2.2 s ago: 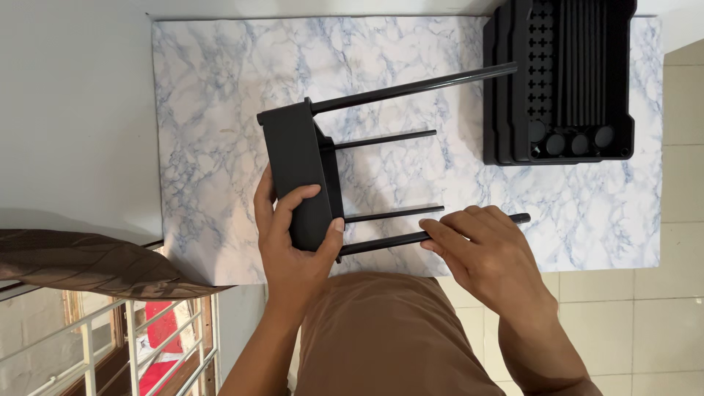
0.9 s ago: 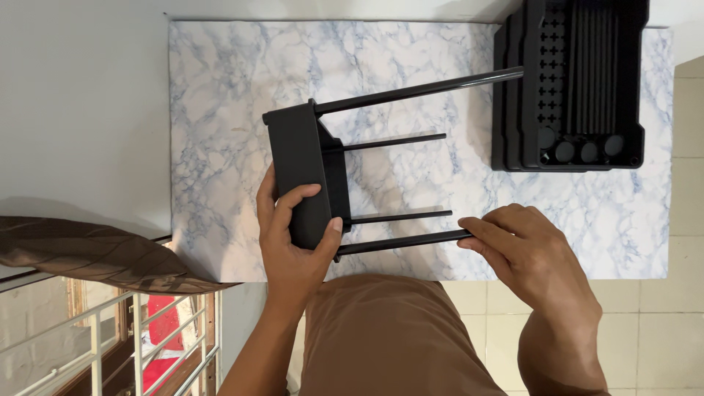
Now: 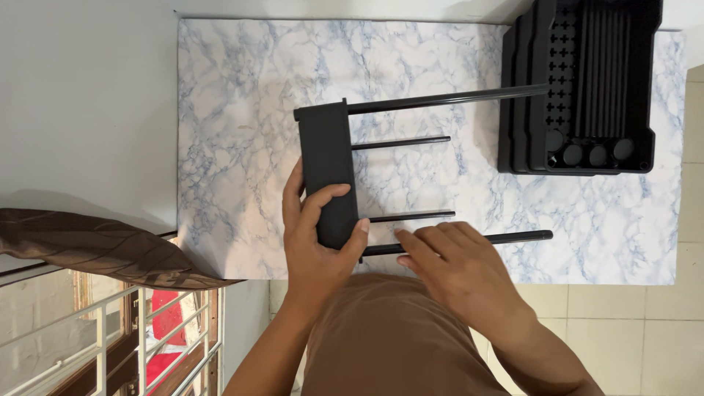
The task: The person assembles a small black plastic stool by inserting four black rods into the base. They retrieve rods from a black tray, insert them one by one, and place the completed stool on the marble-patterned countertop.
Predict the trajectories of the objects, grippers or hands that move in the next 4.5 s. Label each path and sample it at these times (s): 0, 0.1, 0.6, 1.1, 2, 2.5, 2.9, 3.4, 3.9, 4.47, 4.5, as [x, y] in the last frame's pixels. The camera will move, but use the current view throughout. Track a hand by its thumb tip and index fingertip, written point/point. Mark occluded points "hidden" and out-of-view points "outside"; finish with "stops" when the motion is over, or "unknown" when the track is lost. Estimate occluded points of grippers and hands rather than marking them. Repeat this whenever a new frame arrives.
right hand: [402, 262]/[401, 234] [393, 265]/[390, 238] [396, 260]/[380, 246] [397, 257]/[380, 245] [403, 252]/[402, 233] [416, 247]/[419, 219] [422, 247]/[426, 227] [425, 251]/[426, 223] [476, 240]/[482, 215] stops

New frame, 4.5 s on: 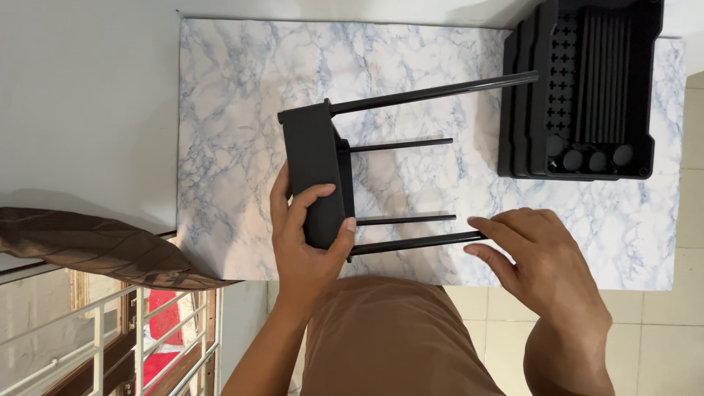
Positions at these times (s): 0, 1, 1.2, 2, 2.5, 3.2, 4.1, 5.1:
right hand: [470, 247]/[477, 221] [379, 264]/[373, 251] [386, 262]/[367, 245] [392, 259]/[374, 233] [398, 255]/[389, 235] [412, 250]/[414, 226] [425, 250]/[422, 224] [445, 246]/[447, 225]

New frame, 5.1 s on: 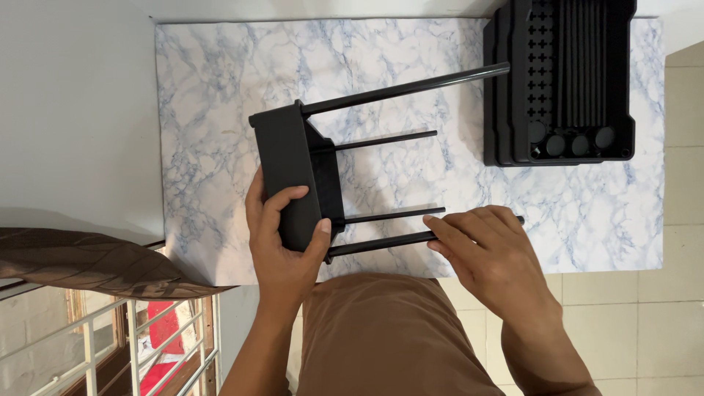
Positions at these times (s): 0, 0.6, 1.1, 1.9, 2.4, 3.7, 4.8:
black rod: [427, 235] [443, 231] [443, 186] [438, 194] [442, 243] [508, 210] [561, 85]
left hand: [325, 222]/[305, 192] [334, 224]/[317, 193] [322, 220]/[302, 190] [315, 232]/[287, 190] [364, 310]/[370, 300] [504, 257]/[507, 224] [567, 119]/[550, 87]
right hand: [431, 242]/[431, 221] [450, 236]/[450, 219] [471, 218]/[468, 193] [463, 246]/[449, 229] [466, 298]/[461, 273] [619, 278]/[629, 259] [581, 121]/[579, 112]

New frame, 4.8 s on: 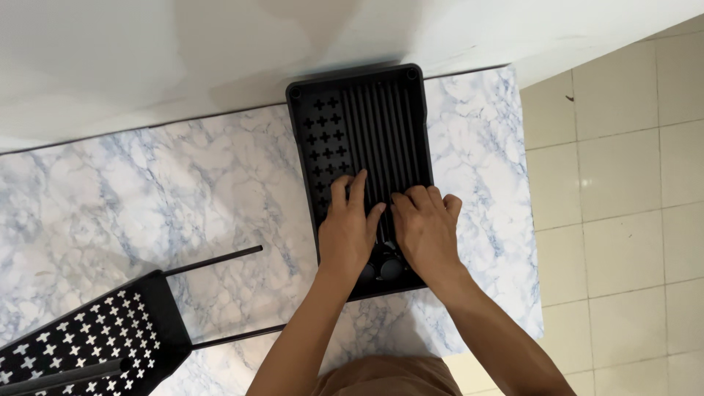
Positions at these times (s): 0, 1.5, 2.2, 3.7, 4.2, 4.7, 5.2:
black plastic basket base with legs: [93, 344] [93, 344] [93, 344] [93, 344] [79, 358] [91, 360] [90, 361]
black rod: hidden hidden [408, 175] outside outside outside outside
left hand: [382, 205]/[360, 171] [367, 203]/[355, 169] [380, 203]/[365, 171] outside outside outside outside
right hand: [396, 206]/[394, 195] [380, 207]/[391, 200] [439, 233]/[442, 229] outside outside outside outside

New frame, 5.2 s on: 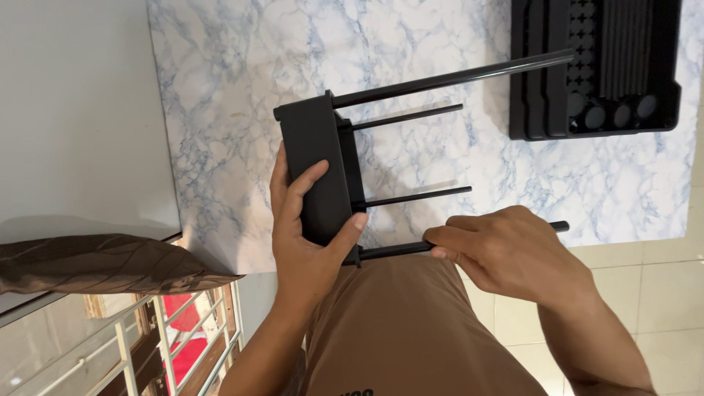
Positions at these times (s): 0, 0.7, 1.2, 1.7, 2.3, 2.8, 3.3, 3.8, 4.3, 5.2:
black rod: [464, 240] [467, 237] [473, 240] [481, 220] [453, 239] [457, 234] [459, 239] [465, 240] [470, 244] [471, 238]
right hand: [433, 250]/[438, 239] [417, 262]/[399, 237] [411, 260]/[403, 236] [466, 226]/[445, 192] [477, 225]/[485, 208] [485, 240]/[497, 221] [485, 243]/[499, 228] [470, 238]/[465, 225] [426, 261]/[427, 237] [383, 267]/[372, 248]

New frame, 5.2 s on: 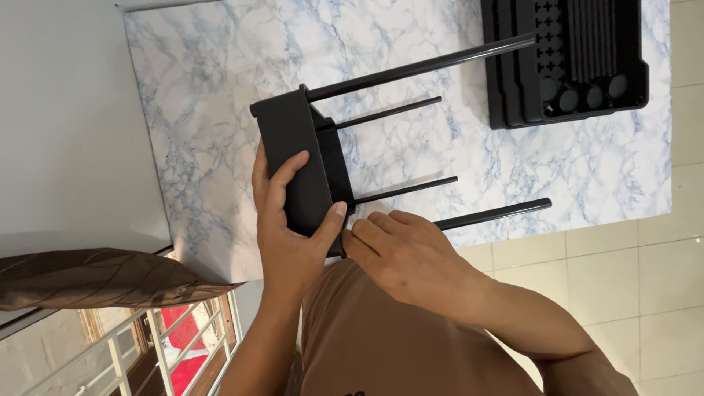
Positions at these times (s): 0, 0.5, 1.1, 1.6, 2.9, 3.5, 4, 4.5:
black plastic basket base with legs: [300, 174] [303, 173] [304, 170] [306, 171] [305, 175] [319, 172] [315, 200] [310, 214]
black rod: [449, 224] [451, 226] [446, 222] [446, 226] [496, 197] [419, 80] [400, 100] [398, 116]
left hand: [340, 205]/[309, 156] [345, 207]/[312, 156] [343, 206]/[310, 153] [342, 204]/[312, 154] [346, 208]/[311, 155] [329, 142]/[297, 75] [331, 170]/[314, 114] [328, 186]/[315, 126]
right hand: [366, 259]/[353, 241] [386, 255]/[382, 226] [423, 237]/[434, 206] [473, 228]/[489, 210] [422, 209]/[426, 194] [352, 95]/[331, 60] [336, 129]/[337, 117] [332, 145]/[342, 136]

